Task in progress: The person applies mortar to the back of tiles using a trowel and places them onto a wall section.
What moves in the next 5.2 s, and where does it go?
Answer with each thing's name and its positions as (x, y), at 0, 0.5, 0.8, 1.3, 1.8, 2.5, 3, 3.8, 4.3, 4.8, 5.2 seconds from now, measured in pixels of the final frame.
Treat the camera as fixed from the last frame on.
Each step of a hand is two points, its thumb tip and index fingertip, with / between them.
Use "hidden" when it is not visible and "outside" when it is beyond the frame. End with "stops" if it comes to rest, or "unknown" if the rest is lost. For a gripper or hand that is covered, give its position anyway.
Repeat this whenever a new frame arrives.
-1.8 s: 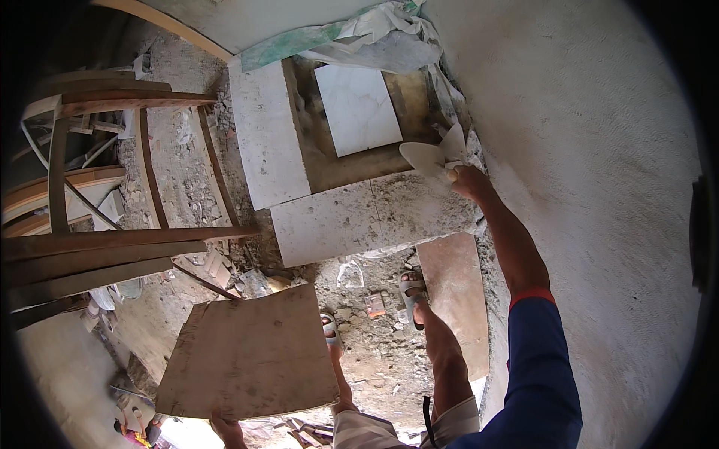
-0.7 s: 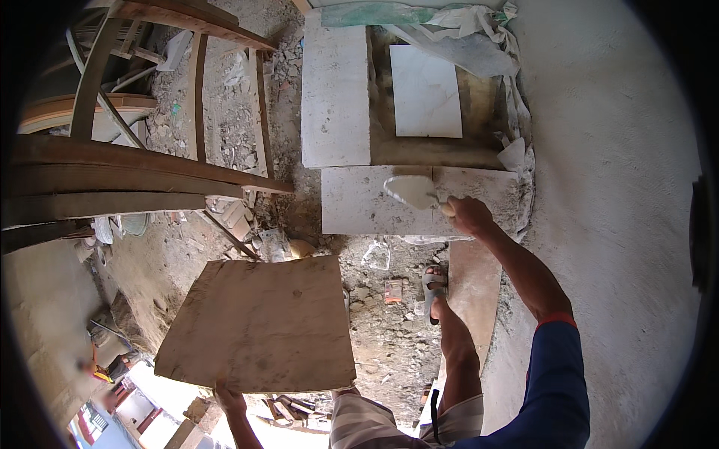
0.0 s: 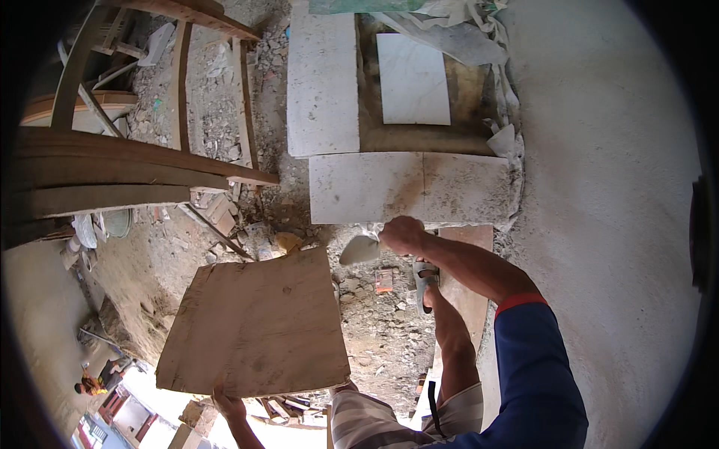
worn plywood sheet: (256, 323) (270, 319) (268, 322) (275, 321) (273, 323) (280, 320) (279, 324) (261, 332) (226, 370) (191, 431) outside
metal trowel with wooden handle: (365, 248) (510, 162) (461, 237) (528, 159) (475, 246) (529, 184) (524, 215) (442, 210) (360, 208) (311, 329) outside
left hand: (229, 384)/(221, 379) (237, 383)/(227, 381) (230, 387)/(230, 382) (228, 387)/(232, 378) (237, 388)/(231, 381) (239, 386)/(238, 380) (242, 388)/(234, 384) (219, 390)/(218, 381) (208, 426)/(203, 416) outside outside
right hand: (397, 235)/(396, 232) (527, 192)/(527, 183) (494, 239)/(490, 232) (536, 190)/(540, 182) (507, 257)/(502, 251) (536, 216)/(538, 208) (519, 253)/(524, 248) (450, 252)/(455, 245) (365, 249)/(373, 239) (316, 359)/(327, 347) outside

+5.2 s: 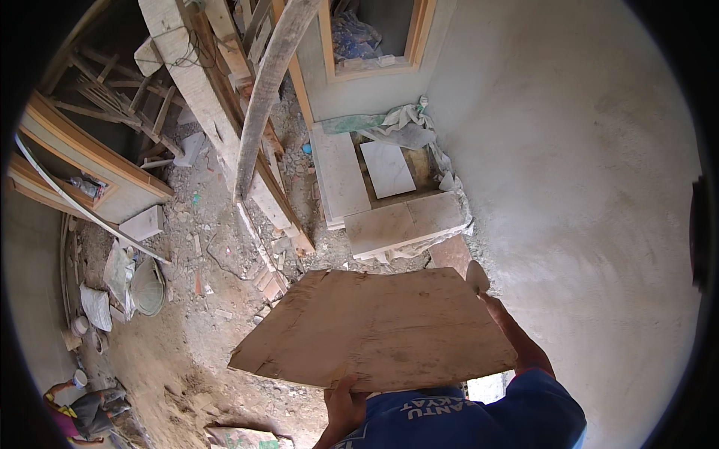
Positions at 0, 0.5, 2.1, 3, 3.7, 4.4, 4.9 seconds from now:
worn plywood sheet: (376, 323) (436, 216) (384, 141) (387, 138) (388, 137) (382, 142) (390, 140)
metal trowel with wooden handle: (479, 282) (513, 290) (425, 175) (426, 174) (429, 174) (431, 115) (425, 103)
left hand: (362, 384)/(356, 373) (439, 220)/(435, 210) (346, 142)/(346, 142) (347, 137)/(342, 140) (336, 138)/(340, 144) (355, 191)/(364, 187) (388, 176)/(394, 172)
right hand: (481, 293)/(478, 297) (500, 298)/(494, 295) (406, 175)/(410, 178) (406, 174)/(410, 177) (409, 176)/(413, 178) (427, 133)/(428, 132) (427, 121)/(429, 117)

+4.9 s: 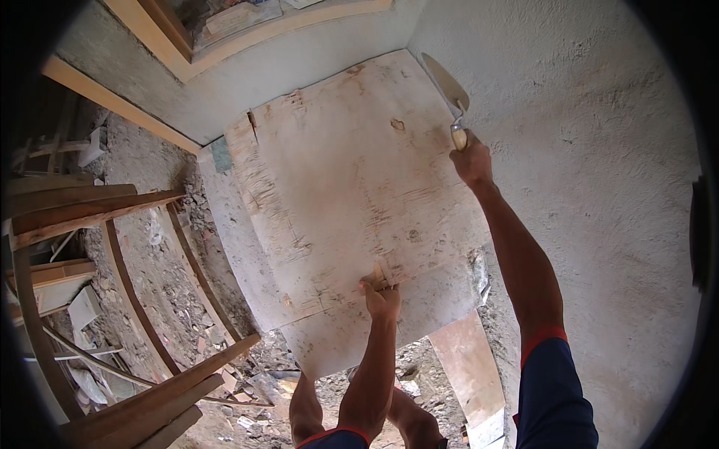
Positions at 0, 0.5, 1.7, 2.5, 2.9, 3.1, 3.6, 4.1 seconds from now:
worn plywood sheet: (354, 185) (355, 185) (338, 189) (344, 186) (355, 192) (356, 186) (366, 186) (366, 186)
metal trowel with wooden handle: (451, 95) (485, 240) (462, 219) (462, 199) (471, 212) (475, 263) (470, 424) outside
left hand: (356, 282)/(370, 268) (363, 278)/(376, 273) (308, 304)/(312, 304) (312, 179)/(288, 155) (321, 180)/(296, 157) (302, 192)/(281, 169) (349, 411)/(335, 396) outside
right hand: (454, 151)/(459, 137) (454, 277)/(461, 264) (430, 248)/(438, 240) (433, 231)/(448, 215) (436, 239)/(452, 230) (435, 296)/(457, 279) outside/(459, 448) outside

